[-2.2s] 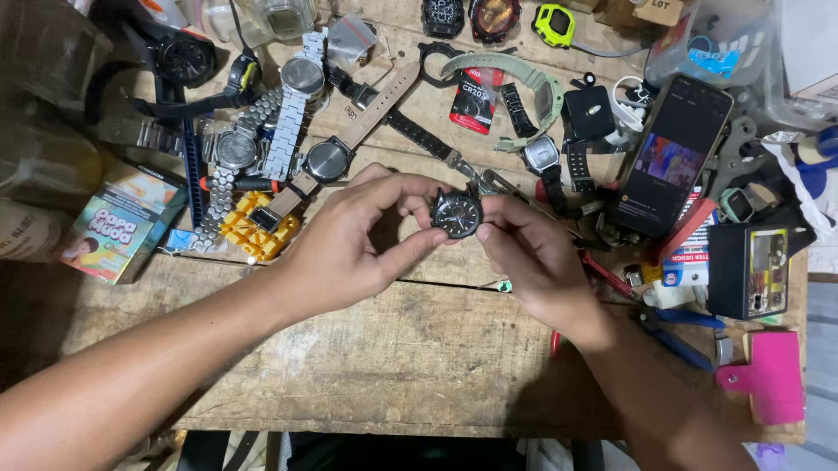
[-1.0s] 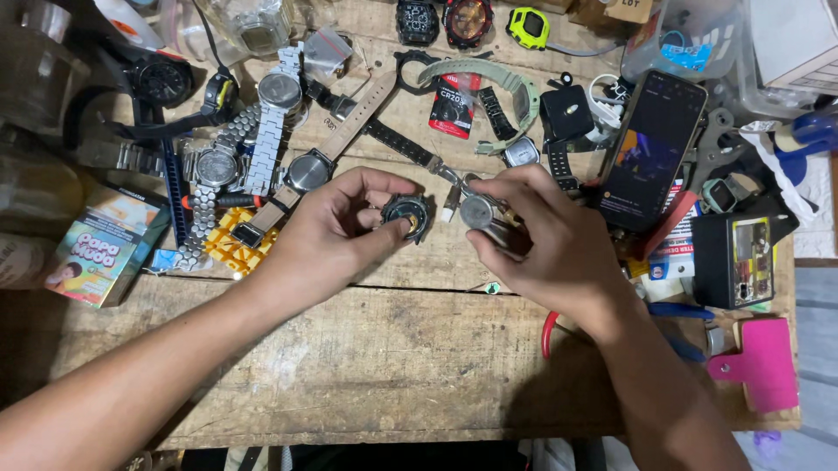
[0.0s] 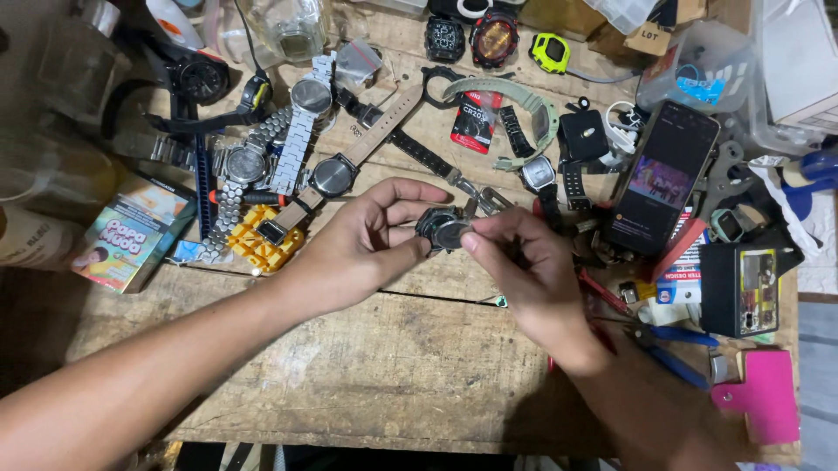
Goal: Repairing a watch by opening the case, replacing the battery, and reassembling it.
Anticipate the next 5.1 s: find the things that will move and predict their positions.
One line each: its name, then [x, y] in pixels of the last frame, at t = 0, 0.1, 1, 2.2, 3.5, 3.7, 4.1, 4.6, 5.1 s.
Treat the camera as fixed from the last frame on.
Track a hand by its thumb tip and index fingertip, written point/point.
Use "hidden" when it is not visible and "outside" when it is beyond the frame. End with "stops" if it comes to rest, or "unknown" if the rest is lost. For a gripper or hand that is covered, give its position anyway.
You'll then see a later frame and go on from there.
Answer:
black round watch case: [440, 228] [439, 227] [444, 229] [452, 242] [457, 254] [454, 259] [458, 260] [460, 241] [459, 250]
thin black precision screwdriver: hidden hidden [509, 250] [525, 271] [525, 281] [518, 285] [519, 288] [535, 270] [528, 271]
left hand: [428, 251]/[448, 202] [428, 250]/[447, 202] [442, 254]/[463, 209] [454, 263]/[467, 220] [449, 274]/[462, 233] [447, 275]/[443, 246] [449, 278]/[458, 254] [455, 265]/[460, 233] [454, 275]/[453, 254]
right hand: [469, 242]/[472, 238] [468, 241]/[470, 237] [455, 247]/[474, 238] [464, 264]/[474, 239] [460, 271]/[468, 239] [459, 273]/[465, 243] [468, 277]/[466, 244] [482, 260]/[486, 231] [471, 266]/[473, 234]

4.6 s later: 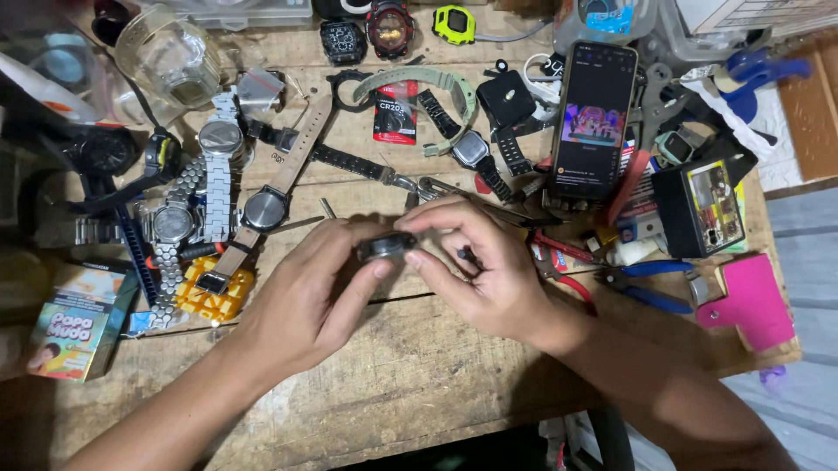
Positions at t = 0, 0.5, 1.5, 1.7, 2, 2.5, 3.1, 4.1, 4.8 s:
black round watch case: [386, 246] [388, 255] [383, 259] [385, 259] [393, 248] [392, 249] [386, 251] [390, 261] [420, 210]
thin black precision screwdriver: [466, 254] [462, 257] [463, 265] [464, 270] [470, 263] [460, 266] [456, 262] [456, 268] hidden
left hand: [384, 271]/[388, 236] [390, 279]/[390, 258] [382, 283]/[387, 246] [380, 286]/[387, 246] [379, 283]/[379, 240] [381, 280]/[368, 229] [379, 276]/[385, 234] [384, 280]/[391, 249] [371, 252]/[364, 224]
right hand: [414, 257]/[408, 230] [405, 266]/[398, 234] [399, 267]/[398, 238] [402, 268]/[396, 241] [416, 255]/[411, 229] [408, 260]/[404, 229] [394, 266]/[398, 234] [403, 273]/[401, 245] [432, 219]/[429, 186]

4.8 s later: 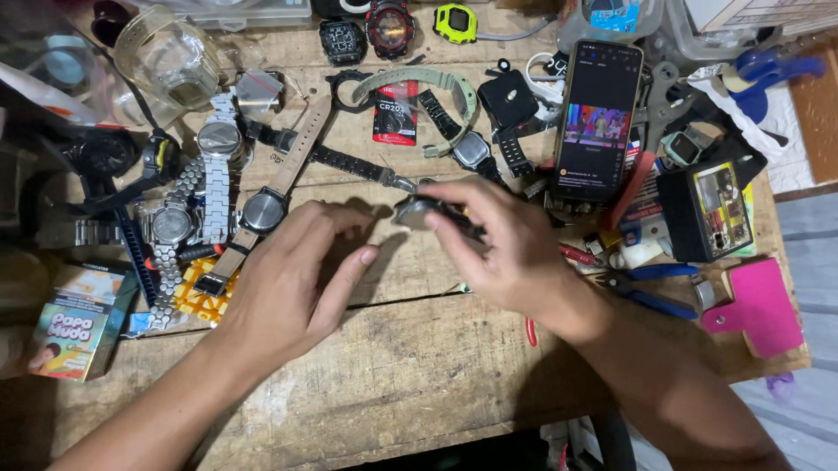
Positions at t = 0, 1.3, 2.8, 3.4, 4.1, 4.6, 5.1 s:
black round watch case: [419, 212] [466, 169] stops
silver link-bracelet watch: [170, 224] hidden hidden [133, 194] [387, 271] [394, 289] [389, 296]
left hand: [368, 255]/[362, 226] [170, 181]/[132, 164] [155, 237]/[132, 226] [161, 210]/[126, 182] [392, 294]/[413, 242] [400, 300]/[414, 283] [401, 307]/[401, 293]
right hand: [431, 221]/[427, 188] [445, 209]/[412, 187] [441, 221]/[420, 203] [437, 229]/[420, 203] [426, 245]/[416, 229] [433, 246]/[416, 235] [445, 229]/[426, 224]

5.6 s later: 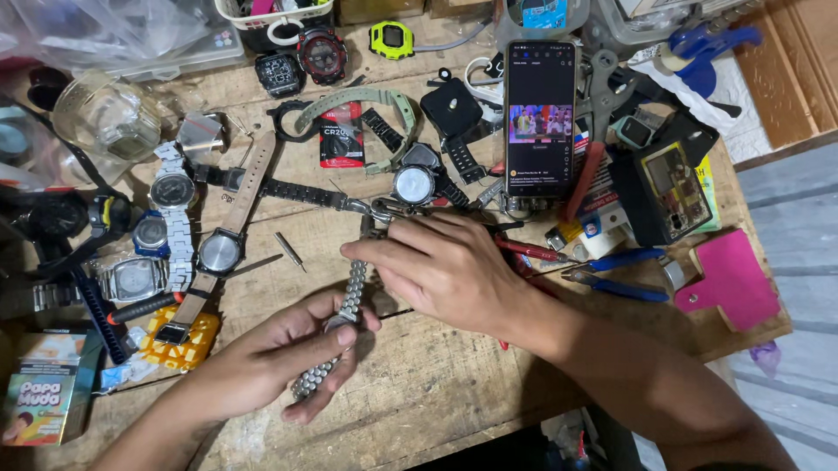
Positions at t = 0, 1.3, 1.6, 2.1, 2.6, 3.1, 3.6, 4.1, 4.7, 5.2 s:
silver link-bracelet watch: [339, 328] [340, 326] [338, 322] [318, 303] [297, 294] [277, 268] [268, 263] [314, 289] [325, 294] [322, 298]
small steel case back: hidden hidden hidden [319, 305] [297, 294] [277, 268] [268, 263] [314, 289] [325, 294] [322, 298]
red and yellow screwdriver: hidden hidden hidden hidden hidden hidden [414, 242] [414, 242] [415, 240] [334, 297]
thin black precision screwdriver: hidden hidden hidden hidden hidden [361, 293] [380, 299] [391, 244] stops
left hand: [353, 334]/[375, 335] [351, 320]/[372, 334] [344, 320]/[368, 331] [317, 290]/[353, 293] [294, 290]/[336, 274] [281, 284]/[305, 222] [275, 277]/[297, 225] [327, 311]/[347, 262] [332, 315]/[346, 280] [329, 319]/[349, 279]
right hand: [373, 252]/[351, 251] [374, 243]/[353, 236] [374, 243]/[354, 239] [390, 260]/[356, 232] [379, 271]/[356, 248] [412, 225]/[408, 225] [379, 307]/[388, 296] [462, 198]/[466, 195] [437, 239]/[442, 224] [379, 279]/[359, 265]

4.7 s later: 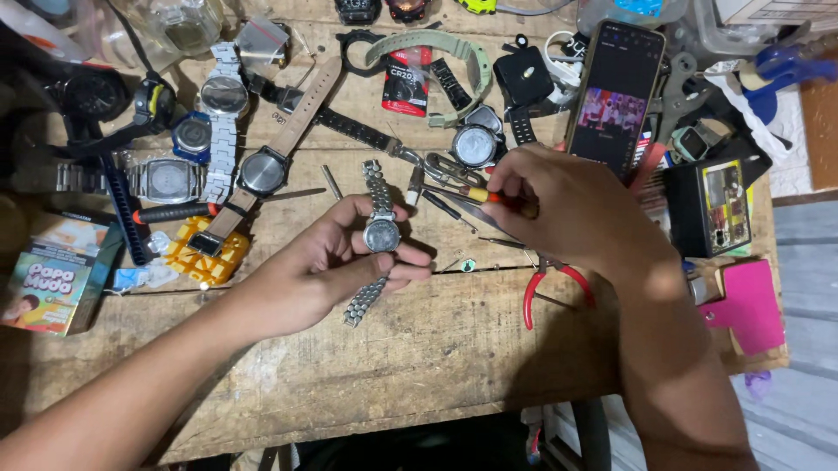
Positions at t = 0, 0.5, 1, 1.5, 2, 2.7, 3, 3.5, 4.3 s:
silver link-bracelet watch: [382, 235] [380, 239] [381, 238] [377, 234] [362, 235] [387, 241] [385, 242] [379, 233] [365, 218]
red and yellow screwdriver: [492, 198] [434, 230] [429, 233] [417, 240] [453, 246] [446, 256] [455, 246] [465, 219] hidden
left hand: [386, 258]/[406, 226] [385, 261]/[410, 226] [391, 262]/[408, 215] [383, 256]/[396, 225] [374, 257]/[361, 241] [395, 261]/[394, 238] [400, 262]/[396, 235] [399, 257]/[392, 236] [368, 238]/[373, 191]
right hand: [494, 207]/[501, 193] [443, 232]/[426, 213] [438, 235]/[432, 219] [423, 247]/[414, 225] [441, 245]/[426, 228] [429, 273]/[420, 240] [434, 266]/[424, 240] [444, 237]/[441, 214] [422, 229]/[420, 214]

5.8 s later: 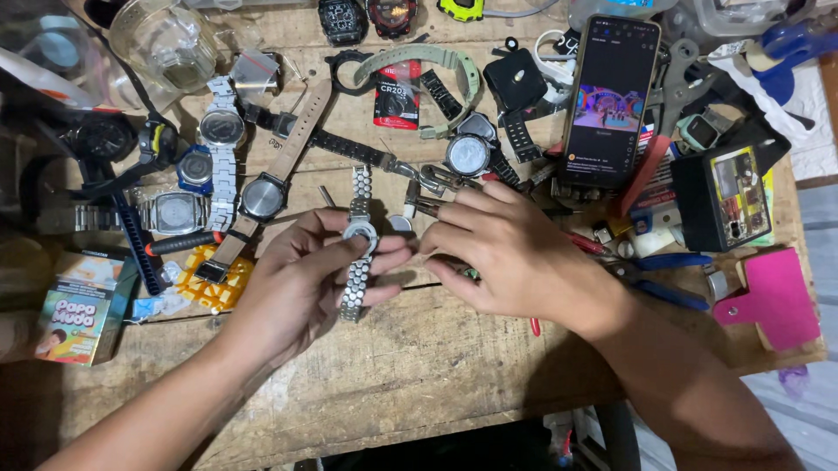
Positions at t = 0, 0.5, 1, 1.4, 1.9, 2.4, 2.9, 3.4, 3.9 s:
silver link-bracelet watch: [360, 237] [371, 247] [371, 244] [321, 220] [288, 210] [341, 228] [385, 260] [385, 255] [385, 252]
red and yellow screwdriver: hidden [445, 215] [445, 215] [445, 215] [445, 215] [444, 218] [474, 192] hidden hidden
left hand: [357, 245]/[351, 228] [367, 256]/[378, 234] [369, 246]/[388, 235] [318, 223]/[340, 197] [285, 216]/[304, 173] [339, 237]/[359, 195] [384, 267]/[380, 208] [383, 267]/[387, 233] [385, 265]/[404, 245]
right hand: [421, 262]/[428, 250] [443, 258]/[440, 245] [477, 271]/[467, 261] [421, 231]/[412, 219] [394, 264]/[384, 227] [448, 217]/[447, 203] [483, 206]/[477, 179] [427, 235]/[440, 212] [430, 224]/[417, 177]

